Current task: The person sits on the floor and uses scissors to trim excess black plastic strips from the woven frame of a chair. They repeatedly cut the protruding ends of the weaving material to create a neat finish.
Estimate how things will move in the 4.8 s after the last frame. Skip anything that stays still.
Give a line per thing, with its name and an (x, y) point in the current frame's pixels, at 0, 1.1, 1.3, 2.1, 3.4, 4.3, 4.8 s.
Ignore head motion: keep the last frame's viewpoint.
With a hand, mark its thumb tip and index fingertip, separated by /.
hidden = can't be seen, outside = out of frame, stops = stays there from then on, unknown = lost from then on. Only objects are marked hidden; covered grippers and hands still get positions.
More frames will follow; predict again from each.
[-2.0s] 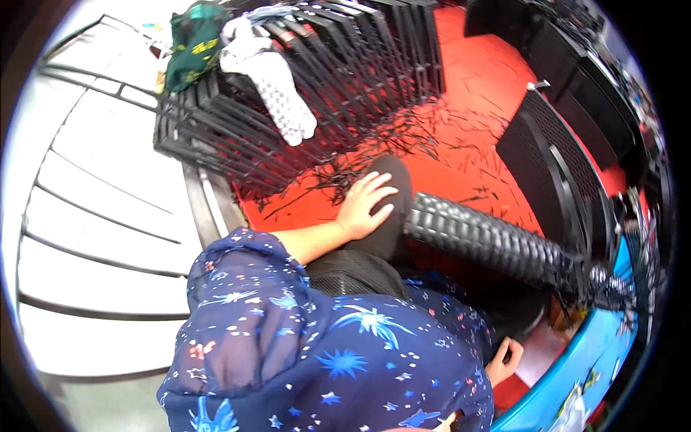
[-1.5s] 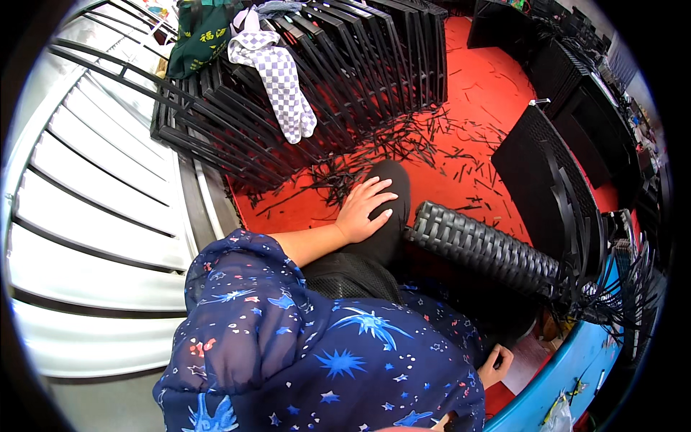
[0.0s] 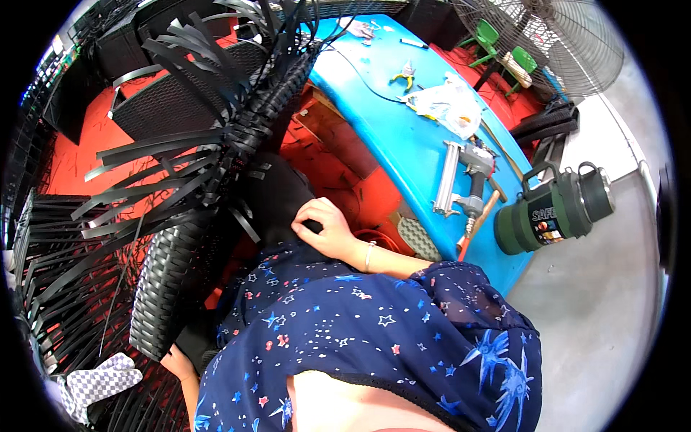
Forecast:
black woven rattan chair panel: (221, 178) (219, 237) (222, 238) (155, 294) (155, 294) (206, 236) (214, 231)
pointed metal blade tool: hidden hidden (413, 86) (421, 91) (356, 200) (251, 191) (260, 191)
left hand: (163, 340)/(156, 336) (179, 359)/(169, 351) (188, 364)/(175, 356) (111, 369)/(103, 361) (240, 207)/(257, 174) (213, 206)/(212, 143) (226, 207)/(204, 146)
right hand: (296, 227)/(299, 224) (400, 96)/(414, 93) (401, 98)/(414, 97) (454, 120)/(441, 110) (350, 215)/(331, 178) (299, 195)/(276, 179) (307, 194)/(287, 182)

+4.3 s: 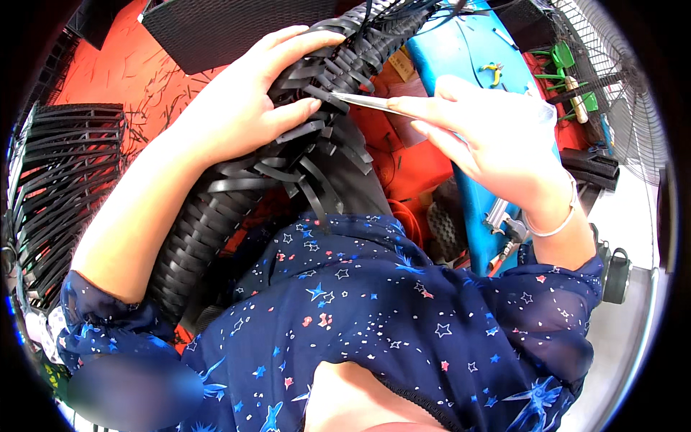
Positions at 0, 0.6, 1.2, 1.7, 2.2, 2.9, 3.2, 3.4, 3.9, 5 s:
black woven rattan chair panel: (292, 135) (298, 132) (297, 128) (297, 132) (298, 134) (280, 120) (264, 121) (266, 122) (286, 126) (300, 135)
pointed metal blade tool: (369, 103) (382, 107) (385, 107) (389, 98) (382, 110) (363, 98) (354, 94) (355, 93) (365, 104) (382, 105)
left hand: (304, 104)/(334, 35) (321, 110)/(308, 36) (322, 111)/(313, 45) (325, 112)/(312, 58) (328, 115)/(319, 67) (326, 60)/(304, 72) (310, 88)/(284, 51) (307, 102)/(285, 48) (311, 85)/(287, 52) (331, 86)/(308, 49)
right hand: (425, 127)/(405, 101) (436, 130)/(417, 110) (436, 135)/(410, 114) (426, 107)/(417, 93) (417, 127)/(409, 111) (407, 115)/(386, 94) (404, 117)/(389, 96) (406, 114)/(393, 96) (416, 149)/(395, 111) (429, 125)/(412, 106)

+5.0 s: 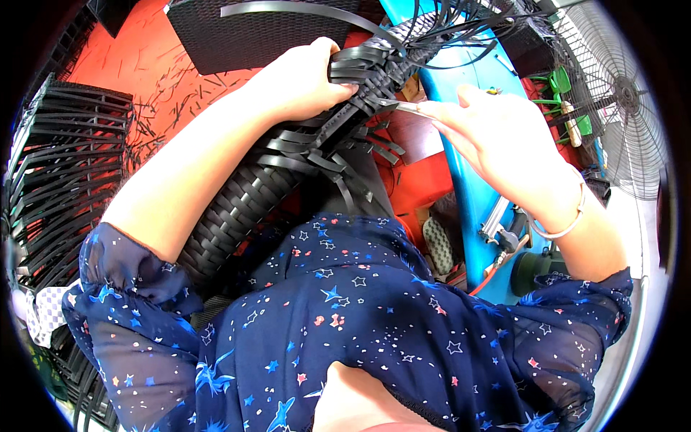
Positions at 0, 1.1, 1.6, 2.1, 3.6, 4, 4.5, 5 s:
black woven rattan chair panel: (318, 130) (312, 123) (304, 113) (299, 108) (317, 131) (312, 130) (302, 133) (305, 130)
pointed metal blade tool: (402, 106) (395, 105) (375, 103) (377, 107) (393, 122) (393, 131) (400, 122) (397, 123)
left hand: (352, 86)/(332, 51) (345, 85)/(326, 57) (338, 80)/(316, 56) (341, 79)/(319, 54) (348, 89)/(329, 60) stops
right hand: (443, 128)/(429, 109) (430, 129)/(410, 104) (406, 137)/(394, 112) (398, 142)/(390, 117) (421, 156)/(406, 129) (422, 167)/(410, 141) (429, 156)/(415, 128) (428, 159)/(415, 130)

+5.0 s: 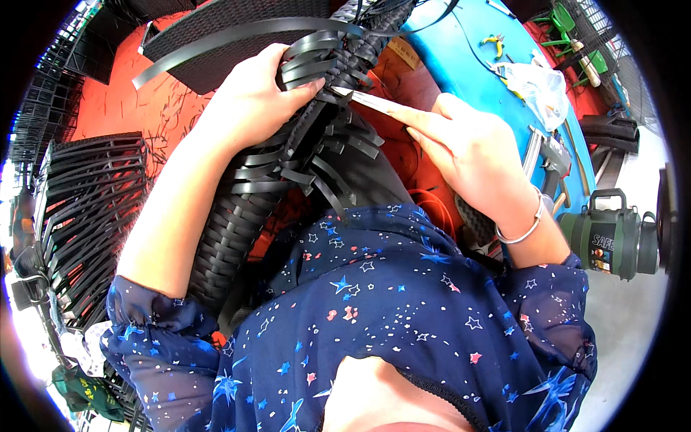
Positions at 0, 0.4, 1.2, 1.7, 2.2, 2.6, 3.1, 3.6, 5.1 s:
black woven rattan chair panel: (289, 132) (287, 134) (278, 124) (286, 122) (305, 121) (292, 49) (251, 119) (251, 96) (300, 136)
pointed metal blade tool: (375, 103) (367, 104) (324, 101) (507, 27) (421, 71) (405, 82) (387, 96) (395, 92) (356, 105)
left hand: (319, 85)/(296, 58) (316, 84)/(295, 57) (303, 82)/(278, 64) (311, 85)/(282, 51) (307, 93)/(345, 66) (351, 165)/(338, 158) (341, 134)/(334, 117) (325, 138)/(320, 125) (289, 140)/(291, 120)
right hand: (418, 132)/(394, 105) (405, 132)/(383, 108) (341, 140)/(336, 113) (470, 72)/(492, 33) (415, 113)/(422, 79) (399, 121)/(399, 87) (371, 136)/(366, 103) (392, 130)/(387, 95) (414, 123)/(398, 105)

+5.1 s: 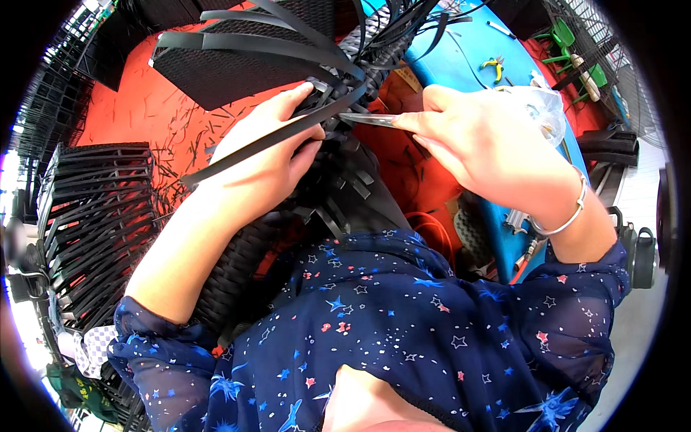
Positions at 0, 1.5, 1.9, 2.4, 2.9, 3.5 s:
black woven rattan chair panel: (318, 146) (293, 115) (284, 111) (246, 116) (270, 145) (277, 142)
pointed metal blade tool: (373, 119) (339, 85) (315, 82) (305, 95) (325, 117) (320, 114)
left hand: (308, 149)/(312, 132) (293, 138)/(288, 99) (262, 141)/(270, 94) (227, 143)/(236, 100) (248, 164)/(258, 124) (248, 167)/(256, 130)
right hand: (423, 136)/(409, 120) (376, 97)/(365, 86) (357, 90)/(350, 82) (368, 110)/(338, 91) (385, 133)/(359, 117) (379, 123)/(352, 108)

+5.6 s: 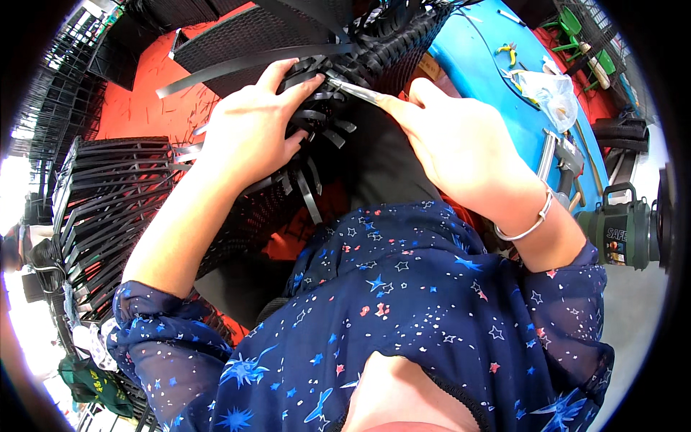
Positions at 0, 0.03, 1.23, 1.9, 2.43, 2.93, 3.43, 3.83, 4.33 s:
black woven rattan chair panel: (308, 113) (308, 114) (312, 113) (355, 109) (352, 119) (352, 122) (352, 118) stops
pointed metal blade tool: (358, 92) (358, 92) (352, 104) (500, 87) (430, 106) (435, 103) (424, 102) stops
left hand: (289, 137)/(320, 78) (288, 136)/(320, 78) (300, 144)/(324, 83) (330, 152)/(362, 101) (314, 147)/(364, 97) (320, 143)/(367, 98) (325, 146)/(360, 99) (321, 145)/(346, 99) (323, 141)/(345, 98)
right hand: (409, 122)/(385, 99) (408, 122)/(384, 99) (376, 144)/(369, 118) (489, 142)/(492, 106) (479, 140)/(460, 114) (480, 131)/(461, 107) (474, 124)/(453, 103) (472, 122)/(459, 105) (477, 119)/(472, 104)

